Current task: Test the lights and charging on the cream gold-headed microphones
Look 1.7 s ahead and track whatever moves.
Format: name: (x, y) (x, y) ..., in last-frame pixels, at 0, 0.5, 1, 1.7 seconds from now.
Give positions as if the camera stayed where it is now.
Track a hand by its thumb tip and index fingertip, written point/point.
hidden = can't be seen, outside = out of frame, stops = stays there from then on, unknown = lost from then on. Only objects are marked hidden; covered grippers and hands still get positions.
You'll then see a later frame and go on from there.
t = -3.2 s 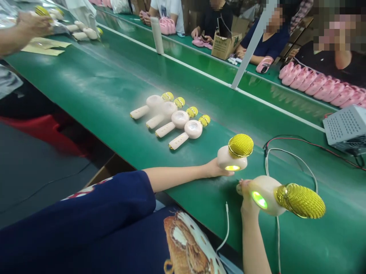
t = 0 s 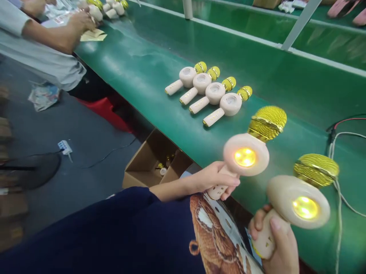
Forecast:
cream gold-headed microphone: (246, 155) (243, 167) (241, 171) (244, 172)
cream gold-headed microphone: (297, 202) (267, 192) (268, 195) (271, 198)
left hand: (242, 185)/(234, 187) (234, 181)/(239, 192) (237, 193)/(238, 195) (240, 186)/(239, 197)
right hand: (274, 220)/(265, 212) (258, 212)/(249, 202) (254, 214)/(247, 200) (260, 219)/(249, 209)

